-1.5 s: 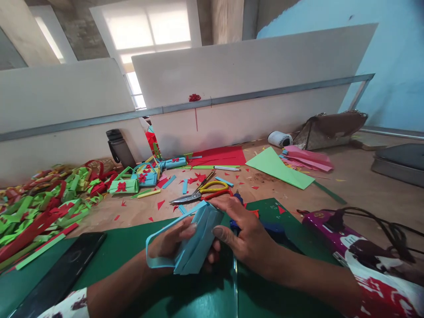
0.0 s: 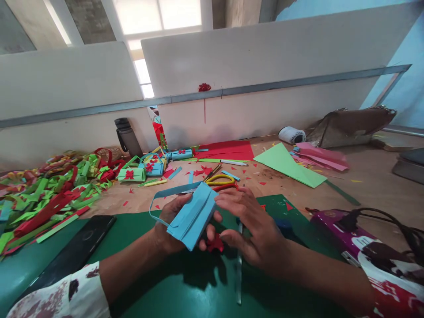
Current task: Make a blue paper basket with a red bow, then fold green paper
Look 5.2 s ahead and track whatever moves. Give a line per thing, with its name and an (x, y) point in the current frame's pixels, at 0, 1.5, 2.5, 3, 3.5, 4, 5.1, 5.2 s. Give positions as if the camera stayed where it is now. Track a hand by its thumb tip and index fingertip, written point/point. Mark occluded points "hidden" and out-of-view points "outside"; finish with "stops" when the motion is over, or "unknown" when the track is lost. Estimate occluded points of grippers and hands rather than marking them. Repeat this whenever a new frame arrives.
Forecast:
light blue paper basket with handle: (193, 216) (214, 224) (219, 232) (219, 223) (217, 219) (217, 218) (201, 221) (203, 213)
left hand: (196, 196)/(219, 213) (205, 233)/(219, 198) (215, 233)/(228, 212) (207, 224)/(217, 207) (199, 214)/(212, 197) (202, 217)/(215, 202) (196, 203)/(224, 226) (197, 194)/(220, 216)
right hand: (221, 234)/(215, 208) (231, 207)/(226, 215) (236, 221)/(229, 230) (240, 214)/(237, 224) (242, 211)/(238, 222) (237, 211)/(225, 208) (227, 211)/(235, 213) (228, 206)/(236, 209)

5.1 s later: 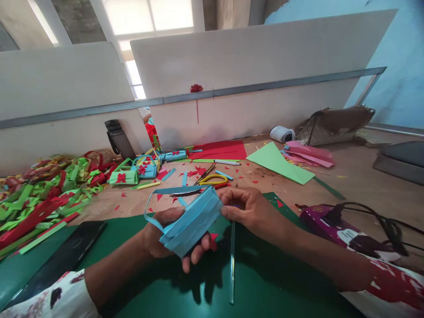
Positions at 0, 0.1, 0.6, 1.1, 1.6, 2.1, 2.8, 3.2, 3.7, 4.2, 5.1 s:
light blue paper basket with handle: (192, 222) (194, 213) (208, 185) (208, 188) (206, 189) (207, 187) (192, 231) (194, 237) (199, 239) (200, 243) (200, 247)
left hand: (187, 203)/(216, 225) (188, 195)/(212, 216) (185, 196)/(183, 203) (193, 205)/(187, 211) (193, 203)/(184, 211) (191, 200)/(185, 207) (189, 208)/(220, 227) (189, 215)/(222, 226) (201, 221)/(219, 222) (204, 231)/(221, 218) (213, 250)/(222, 225)
right hand: (218, 210)/(225, 212) (218, 205)/(226, 207) (225, 188)/(232, 194) (225, 188)/(233, 195) (222, 192)/(233, 202) (227, 189)/(235, 198) (217, 205)/(223, 217) (218, 208)/(221, 215) (217, 230)/(208, 227) (217, 232)/(215, 236) (216, 234)/(213, 239)

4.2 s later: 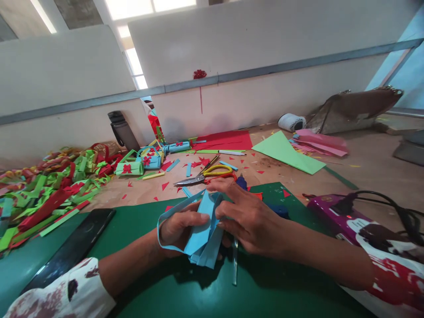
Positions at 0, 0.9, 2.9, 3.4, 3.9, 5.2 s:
light blue paper basket with handle: (204, 230) (204, 233) (210, 216) stops
left hand: (208, 219)/(225, 206) (217, 236)/(226, 213) unknown
right hand: (221, 219)/(219, 223) (220, 221)/(217, 226) (221, 212)/(227, 216) (221, 211)/(229, 219) (215, 210)/(224, 217) (214, 210)/(222, 212)

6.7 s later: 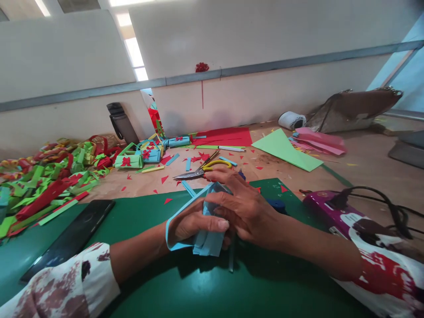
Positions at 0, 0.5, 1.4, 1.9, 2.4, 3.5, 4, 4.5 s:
light blue paper basket with handle: (211, 222) (208, 219) (204, 205) (201, 202) (196, 203) (201, 209) (219, 217) (222, 217)
left hand: (229, 225)/(234, 227) (212, 189)/(234, 218) (200, 187)/(221, 193) (198, 183)/(215, 190) (193, 181)/(217, 199) (201, 209)/(218, 201) (217, 229)/(228, 195) (216, 220)/(226, 200)
right hand: (217, 209)/(206, 205) (220, 202)/(209, 198) (218, 213)/(210, 201) (209, 239)/(199, 219) (241, 178)/(232, 166) (238, 196)/(233, 193) (242, 199)/(239, 198) (241, 202)/(231, 206)

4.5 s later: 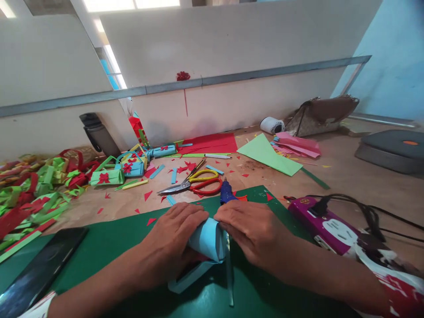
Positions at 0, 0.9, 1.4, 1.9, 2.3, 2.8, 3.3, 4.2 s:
light blue paper basket with handle: (207, 240) (205, 232) (204, 223) (204, 225) (199, 222) (196, 223) (197, 222) (203, 220)
left hand: (201, 242)/(211, 219) (195, 235)/(203, 214) (200, 230)/(197, 210) (204, 234)/(201, 211) (169, 218)/(167, 204) (170, 216)/(165, 223) (171, 216)/(163, 226) (195, 238)/(196, 195)
right hand: (225, 222)/(215, 228) (228, 219)/(218, 222) (217, 213)/(222, 228) (216, 217)/(224, 228) (219, 206)/(226, 220) (217, 206)/(224, 218) stops

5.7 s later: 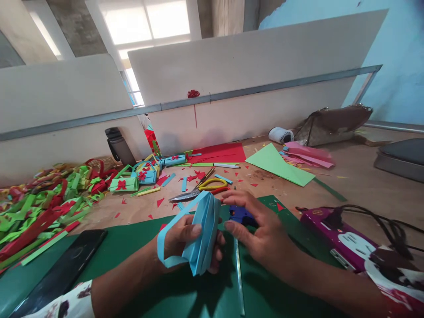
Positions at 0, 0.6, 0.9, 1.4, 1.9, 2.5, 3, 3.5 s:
light blue paper basket with handle: (202, 234) (202, 231) (202, 232) (203, 230) (205, 245) (205, 248) (203, 239) (206, 251)
left hand: (202, 227)/(221, 231) (193, 205)/(223, 247) (194, 207)/(223, 241) (196, 208)/(230, 243) (199, 226)/(226, 226) (200, 239)/(228, 228) (211, 257)/(222, 217) (221, 254)/(219, 223)
right hand: (226, 221)/(222, 208) (220, 230)/(211, 215) (221, 221)/(216, 221) (223, 219)/(215, 223) (224, 224)/(215, 226) (222, 232)/(217, 234) (221, 223)/(218, 218) (227, 227)/(220, 221)

